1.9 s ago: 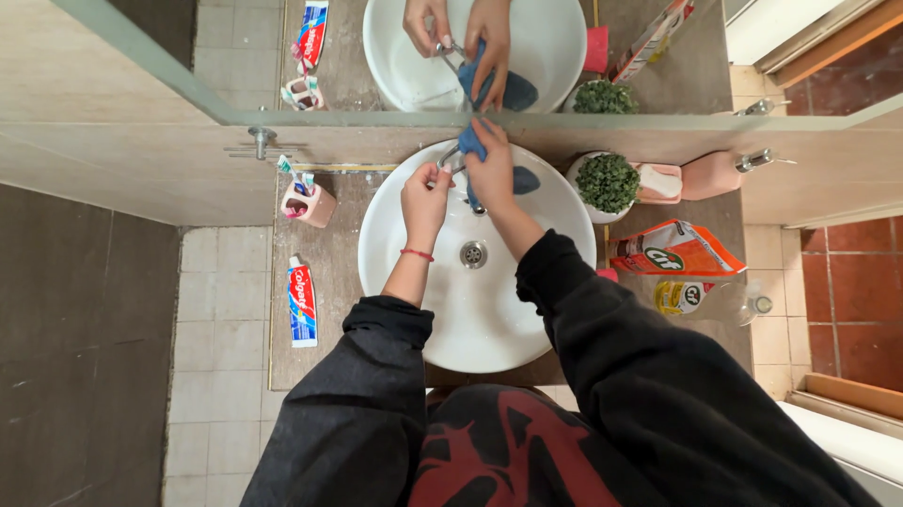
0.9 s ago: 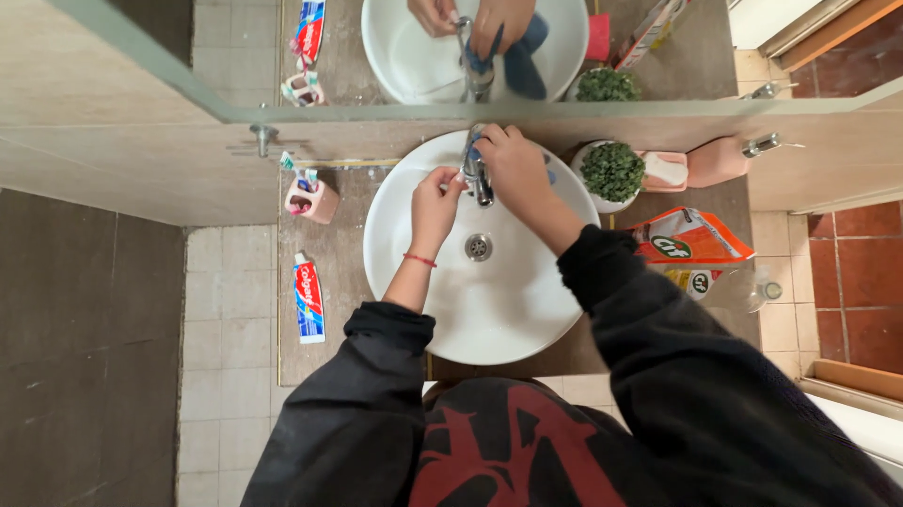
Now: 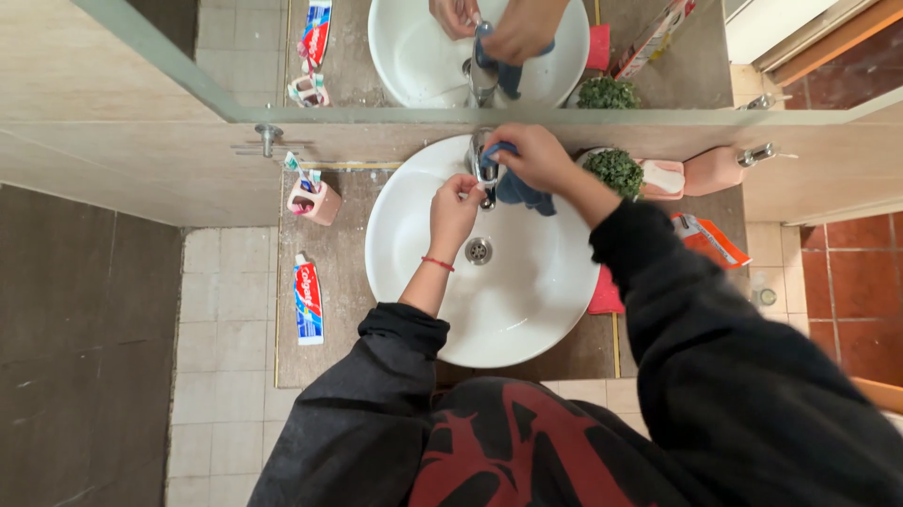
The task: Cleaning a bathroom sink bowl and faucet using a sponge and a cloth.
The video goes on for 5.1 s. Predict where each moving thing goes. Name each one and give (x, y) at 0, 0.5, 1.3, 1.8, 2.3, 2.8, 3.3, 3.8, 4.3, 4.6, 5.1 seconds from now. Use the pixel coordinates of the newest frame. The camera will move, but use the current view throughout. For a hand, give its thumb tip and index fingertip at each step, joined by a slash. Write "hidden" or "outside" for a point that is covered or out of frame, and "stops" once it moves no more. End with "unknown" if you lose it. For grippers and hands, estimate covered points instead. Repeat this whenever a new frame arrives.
blue cleaning cloth: (519, 183) (495, 161) (520, 189) (499, 195) (502, 194) (490, 156) (502, 181) (492, 159) (497, 161) (519, 185) (505, 181)
right hand: (496, 159)/(490, 148) (500, 163)/(493, 152) (514, 141)/(514, 129) (490, 169)/(493, 160) (492, 168)/(498, 158) (492, 155)/(491, 142) (492, 166)/(491, 150) (486, 159)/(491, 144) (488, 157)/(496, 139) stops

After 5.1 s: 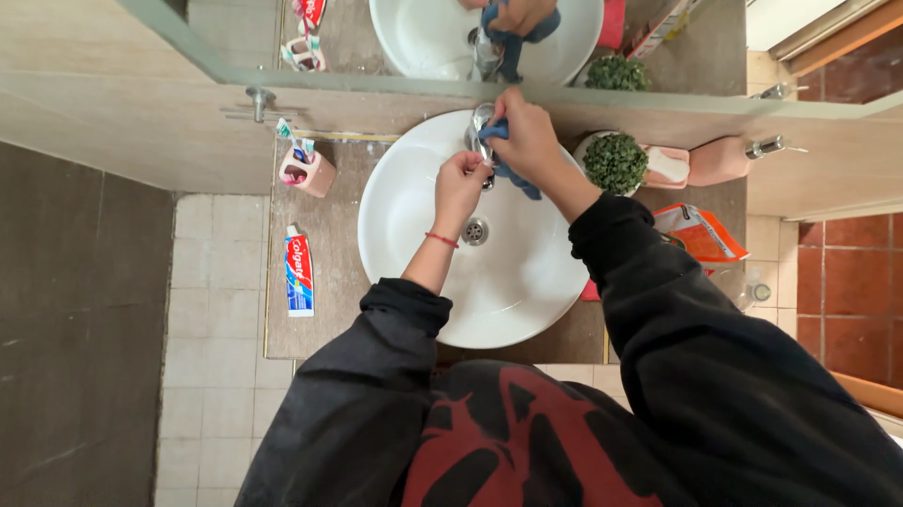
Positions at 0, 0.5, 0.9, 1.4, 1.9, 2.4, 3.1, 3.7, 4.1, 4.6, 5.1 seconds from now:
blue cleaning cloth: (505, 159) (502, 144) (517, 180) (491, 175) (500, 208) (469, 224) (459, 213) (516, 213) (495, 132) (515, 127) (539, 195)
chrome faucet lever: (481, 139) (479, 141) (481, 140) (482, 121) (476, 126) stops
left hand: (489, 165)/(485, 166) (486, 165)/(485, 165) (484, 161)/(485, 163) (485, 138)/(490, 145) (454, 148)/(449, 138) (468, 190)/(461, 190) (435, 192)/(441, 187) (508, 221)/(493, 203) (497, 256)/(482, 219) (490, 263)/(482, 222) (497, 265)/(491, 224)
right hand: (490, 135)/(502, 113) (487, 136)/(504, 117) (530, 132)/(536, 128) (514, 127)/(502, 130) (517, 174)/(500, 177) (479, 192)/(474, 179) (465, 199)/(467, 193) (518, 177)/(523, 169) (492, 154)/(485, 123) (498, 163)/(498, 132) (544, 206)/(536, 200)

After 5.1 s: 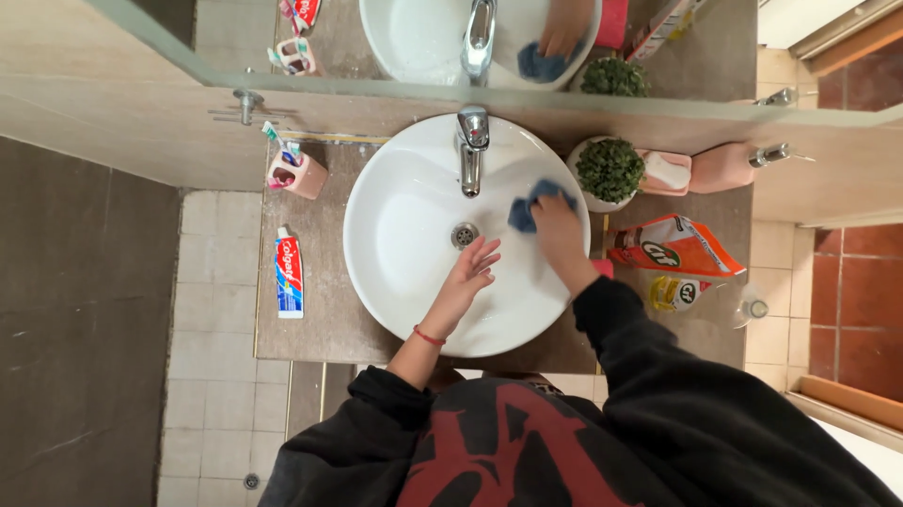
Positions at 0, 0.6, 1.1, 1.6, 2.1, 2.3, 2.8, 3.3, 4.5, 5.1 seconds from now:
blue cleaning cloth: (538, 206) (470, 225) (432, 196) (431, 137) (415, 172) (429, 121) (429, 116) (430, 120) (450, 194) (459, 254)
left hand: (487, 278)/(485, 235) (468, 262)/(448, 234) (429, 194)/(415, 157) (421, 150)/(437, 112) (403, 184)/(419, 161) (416, 153)/(431, 115) (412, 141)/(433, 113) (412, 142)/(435, 118) (438, 202)/(457, 177) (471, 240)/(475, 228)
right hand: (542, 218)/(534, 211) (481, 201)/(472, 194) (461, 193)/(443, 182) (440, 208)/(425, 205) (467, 216)/(453, 212) (475, 218)/(459, 215) (468, 224)/(452, 224) (466, 227)/(451, 227) (485, 221)/(474, 219) (477, 223)/(474, 215)

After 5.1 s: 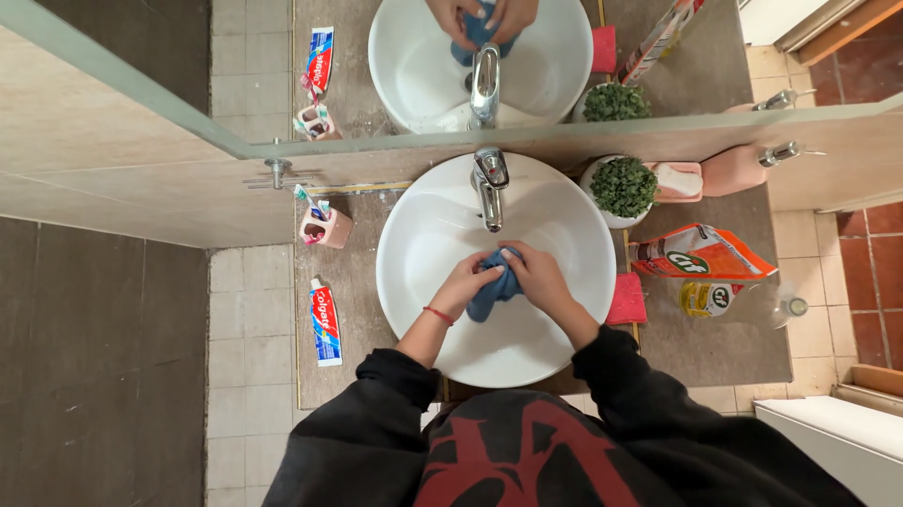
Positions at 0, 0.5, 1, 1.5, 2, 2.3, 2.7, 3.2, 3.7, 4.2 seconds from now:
blue cleaning cloth: (492, 283) (511, 262) (476, 261) (486, 287) (493, 280) (498, 267) (497, 269) (533, 262) (515, 172) (519, 191)
left hand: (501, 268)/(503, 256) (477, 238)/(477, 227) (470, 267)/(475, 250) (507, 304)/(506, 285) (514, 291)/(505, 299) (517, 279)/(517, 281) (517, 293)/(512, 297) (528, 270)/(511, 258) (509, 283)/(488, 263) (501, 278)/(485, 258)
right hand: (506, 252)/(502, 244) (521, 259)/(518, 246) (498, 267)/(491, 248) (483, 266)/(475, 250) (482, 241)/(479, 267) (484, 237)/(486, 256) (498, 239)/(489, 262) (540, 251)/(542, 236) (510, 183)/(505, 158) (520, 203)/(507, 192)

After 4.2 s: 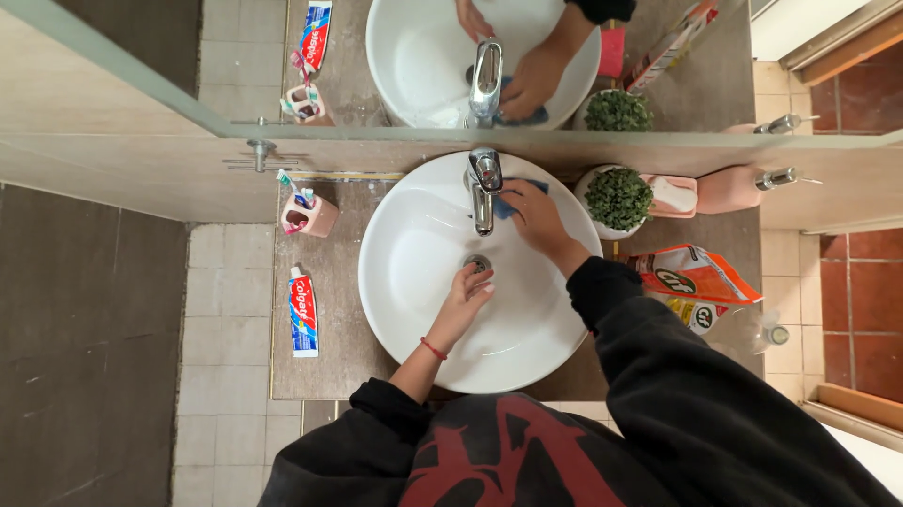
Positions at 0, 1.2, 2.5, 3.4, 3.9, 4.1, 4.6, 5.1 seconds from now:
blue cleaning cloth: (516, 197) (459, 282) (460, 196) (476, 200) (508, 270) (523, 221) (488, 225) (475, 254)
left hand: (490, 288)/(476, 264) (471, 290)/(443, 254) (456, 215)/(466, 207) (463, 218)/(483, 194) (504, 285)/(497, 243) (502, 296)/(492, 242) (459, 306)/(446, 257) (494, 289)/(458, 230)
right hand: (516, 210)/(504, 197) (469, 279)/(473, 255) (490, 307)/(477, 306) (495, 309)/(482, 309) (514, 270)/(513, 248) (527, 202)/(553, 189) (502, 223)/(487, 196) (482, 260)/(486, 238)

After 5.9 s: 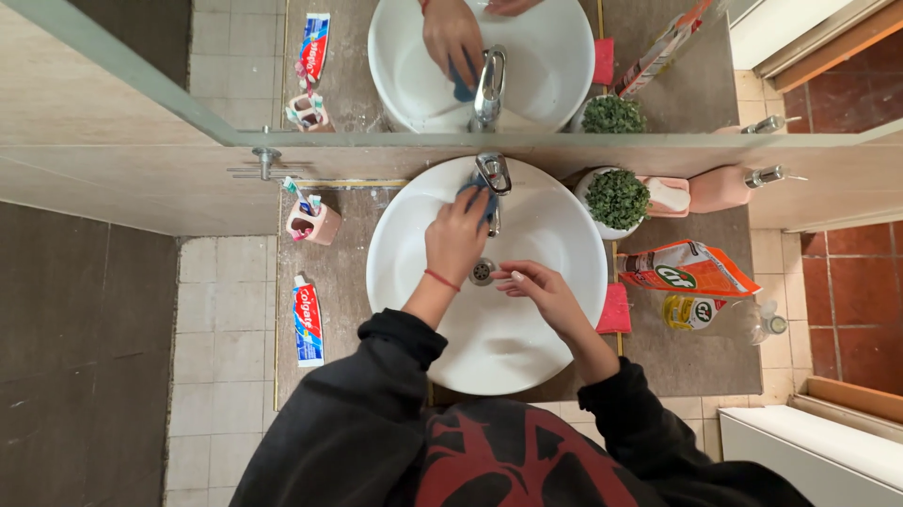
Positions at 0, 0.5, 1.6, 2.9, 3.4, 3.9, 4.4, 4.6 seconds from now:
blue cleaning cloth: (478, 200) (469, 190) (428, 190) (343, 236) (388, 345) (433, 409) (501, 400) (537, 388)
left hand: (481, 217)/(483, 187) (466, 206)/(475, 184) (415, 211)/(432, 186) (344, 251)/(335, 222) (393, 347)/(390, 328) (418, 408)/(423, 387) (474, 440)/(494, 404) (421, 425)/(437, 384)
right hand: (516, 273)/(501, 263) (519, 274)/(504, 266) (499, 306)/(486, 298) (431, 309)/(424, 296) (456, 328)/(448, 317) (457, 365)/(450, 355) (495, 405)/(499, 384) (557, 387)/(546, 369)

